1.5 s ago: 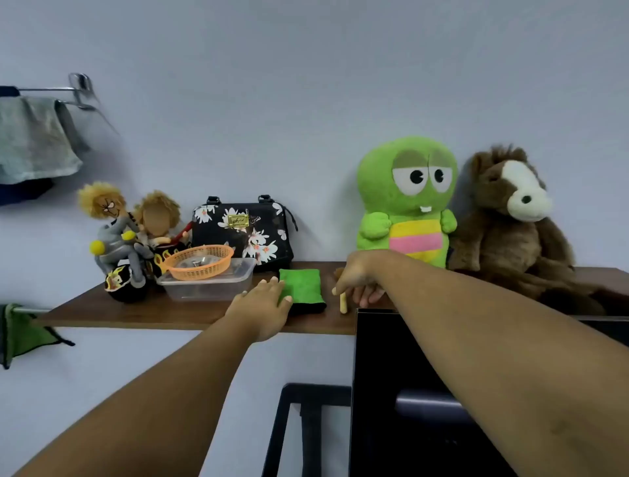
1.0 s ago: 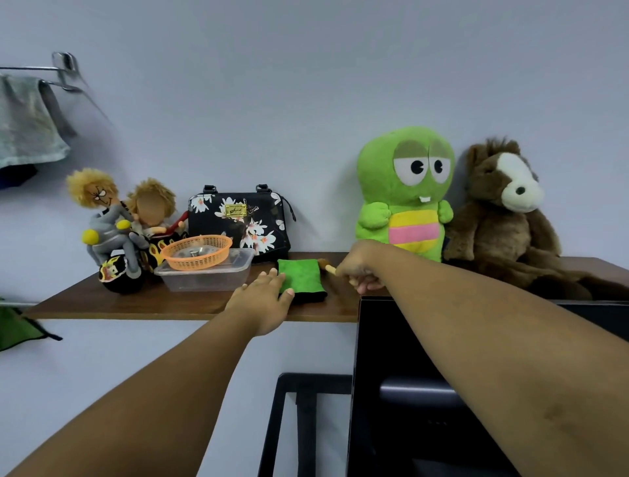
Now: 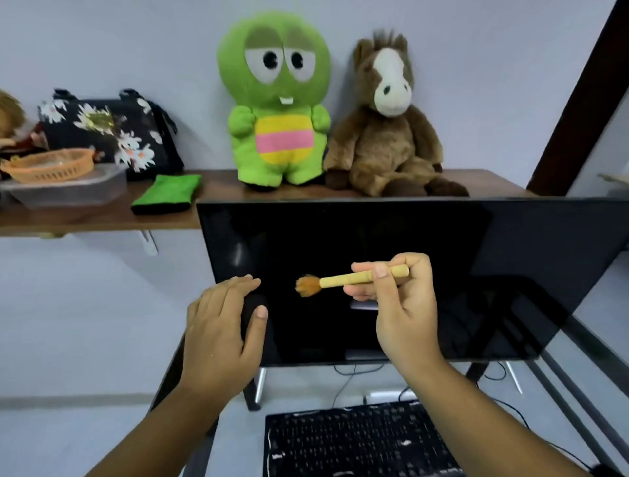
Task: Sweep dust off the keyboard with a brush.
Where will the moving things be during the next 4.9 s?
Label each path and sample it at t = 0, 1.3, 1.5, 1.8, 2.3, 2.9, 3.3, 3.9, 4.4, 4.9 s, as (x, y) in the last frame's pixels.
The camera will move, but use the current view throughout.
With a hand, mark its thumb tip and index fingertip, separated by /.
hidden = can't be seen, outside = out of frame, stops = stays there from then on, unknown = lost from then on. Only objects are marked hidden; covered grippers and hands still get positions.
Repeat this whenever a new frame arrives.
wooden-handled dusting brush: (352, 278) (303, 433) (294, 434) (312, 427) (342, 431) (364, 431) (390, 427) (419, 419) (444, 420) (456, 423)
left hand: (259, 307)/(260, 281) (289, 461)/(254, 423) (286, 464)/(255, 427) (285, 466)/(254, 428) (296, 462)/(276, 417) (321, 463)/(301, 422) (342, 464)/(323, 419) (364, 454)/(337, 415) (386, 460)/(357, 417) (389, 460)/(360, 418)
right hand: (382, 266)/(384, 270) (305, 438)/(305, 434) (297, 437)/(297, 432) (314, 433)/(314, 427) (343, 436)/(340, 434) (368, 438)/(364, 436) (393, 436)/(389, 432) (422, 425)/(417, 423) (446, 425)/(443, 424) (460, 432)/(457, 428)

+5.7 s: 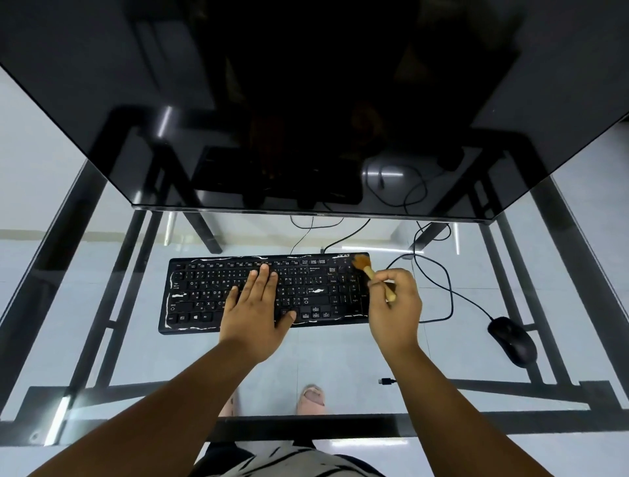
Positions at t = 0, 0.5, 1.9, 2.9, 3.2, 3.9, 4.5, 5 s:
wooden-handled dusting brush: (374, 278) (333, 272) (201, 298) (218, 308) (244, 300) (284, 301) (298, 313) (343, 311)
left hand: (292, 305)/(271, 267) (258, 303)/(237, 265) (177, 343)/(146, 287) (173, 342)/(142, 286) (198, 336)/(175, 281) (237, 327)/(218, 278) (254, 327)/(234, 279) (268, 325)/(244, 280)
right hand: (378, 285)/(373, 281) (332, 272)/(339, 273) (203, 302)/(200, 301) (225, 310)/(216, 309) (249, 306)/(241, 303) (287, 307)/(282, 301) (304, 315)/(300, 313) (348, 315)/(343, 313)

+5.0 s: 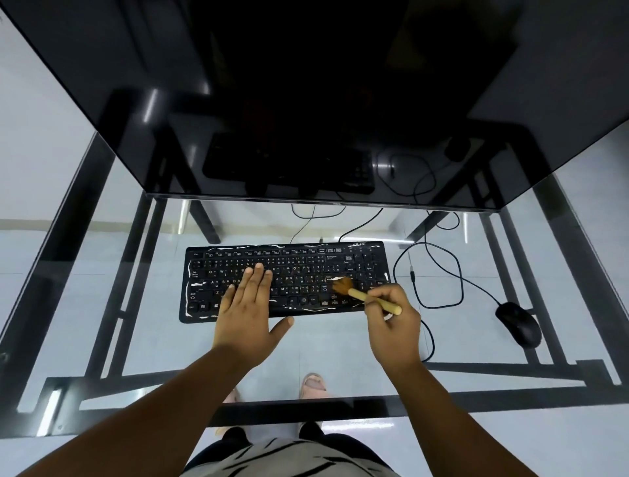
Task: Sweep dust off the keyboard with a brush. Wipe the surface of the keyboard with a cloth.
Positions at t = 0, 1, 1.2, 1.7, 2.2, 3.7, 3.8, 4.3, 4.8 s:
wooden-handled dusting brush: (367, 298) (401, 293) (395, 305) (327, 284) (318, 287) (267, 344) stops
left hand: (291, 312)/(265, 268) (311, 313)/(285, 268) (311, 313)/(284, 268) (288, 312)/(260, 267) (237, 303)/(226, 268) (229, 331)/(184, 270) (226, 329)/(184, 267) (217, 309)/(189, 248) (215, 278)/(186, 230)
right hand: (371, 302)/(368, 299) (404, 298)/(402, 297) (401, 306)/(398, 306) (334, 290)/(329, 285) (329, 301)/(332, 301) (338, 314)/(396, 269) (339, 313)/(398, 266) (339, 306)/(397, 265) (331, 250)/(372, 226)

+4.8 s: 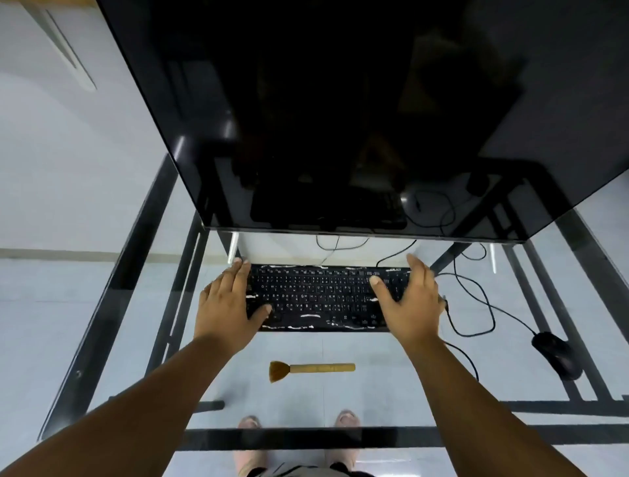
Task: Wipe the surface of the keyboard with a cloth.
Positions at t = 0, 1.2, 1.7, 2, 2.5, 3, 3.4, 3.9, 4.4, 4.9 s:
green and black cloth: hidden outside outside outside outside outside (341, 198) (320, 275) (307, 270) (297, 266)
left hand: (268, 304)/(244, 261) outside outside outside outside (186, 58)/outside (251, 215)/(230, 173) (261, 307)/(232, 269) (250, 335)/(236, 272) (248, 333)/(236, 272)
right hand: (374, 278)/(410, 257) outside outside outside outside (300, 12)/outside (350, 230)/(339, 190) (311, 288)/(317, 262) (304, 280)/(299, 261) (299, 276)/(291, 260)

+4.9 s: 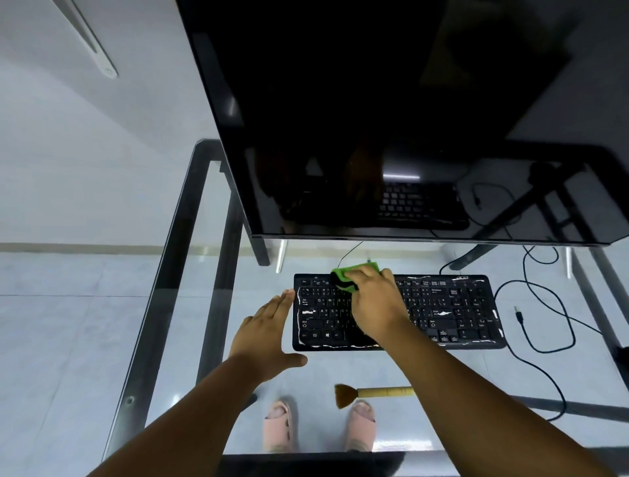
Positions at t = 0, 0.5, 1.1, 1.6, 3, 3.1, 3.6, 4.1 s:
green and black cloth: (354, 275) (334, 271) (321, 272) (314, 282) (318, 307) (312, 314) (316, 330) (320, 313)
left hand: (307, 353)/(289, 284) (304, 355)/(289, 285) (304, 355)/(291, 293) (298, 353)/(275, 277) (295, 355)/(278, 285) stops
right hand: (360, 288)/(347, 268) (339, 286)/(321, 262) (333, 290)/(307, 268) (331, 307)/(298, 283) (342, 330)/(305, 313) (332, 338)/(294, 326) (341, 342)/(304, 348) (340, 332)/(308, 328)

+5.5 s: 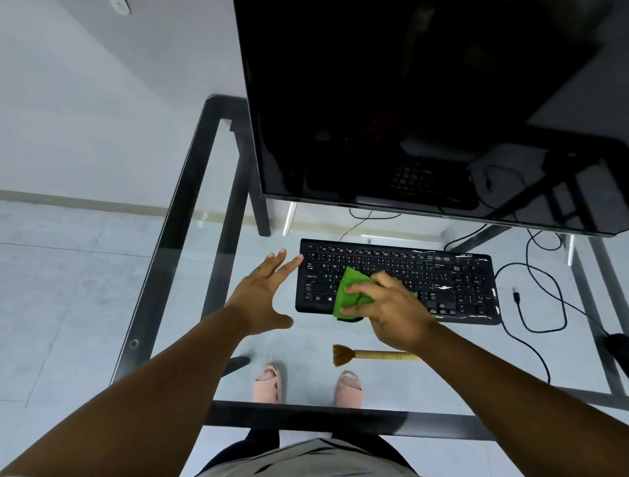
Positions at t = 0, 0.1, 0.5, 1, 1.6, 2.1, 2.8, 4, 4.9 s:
green and black cloth: (353, 294) (341, 293) (349, 295) (338, 293) (322, 282) (371, 303) (406, 303) (452, 322) (503, 324)
left hand: (295, 319)/(300, 252) (294, 318)/(302, 255) (295, 318)/(302, 255) (293, 319)/(302, 256) (293, 320)/(298, 255) (307, 312)/(302, 260) (311, 308)/(302, 260) (394, 321)/(371, 248) (415, 320)/(387, 250)
right hand: (372, 309)/(341, 308) (360, 313)/(327, 310) (367, 310)/(337, 309) (356, 307)/(329, 306) (344, 301)/(310, 292) (387, 321)/(361, 322) (420, 318)/(395, 319) (457, 340)/(442, 324) (503, 338)/(497, 318)

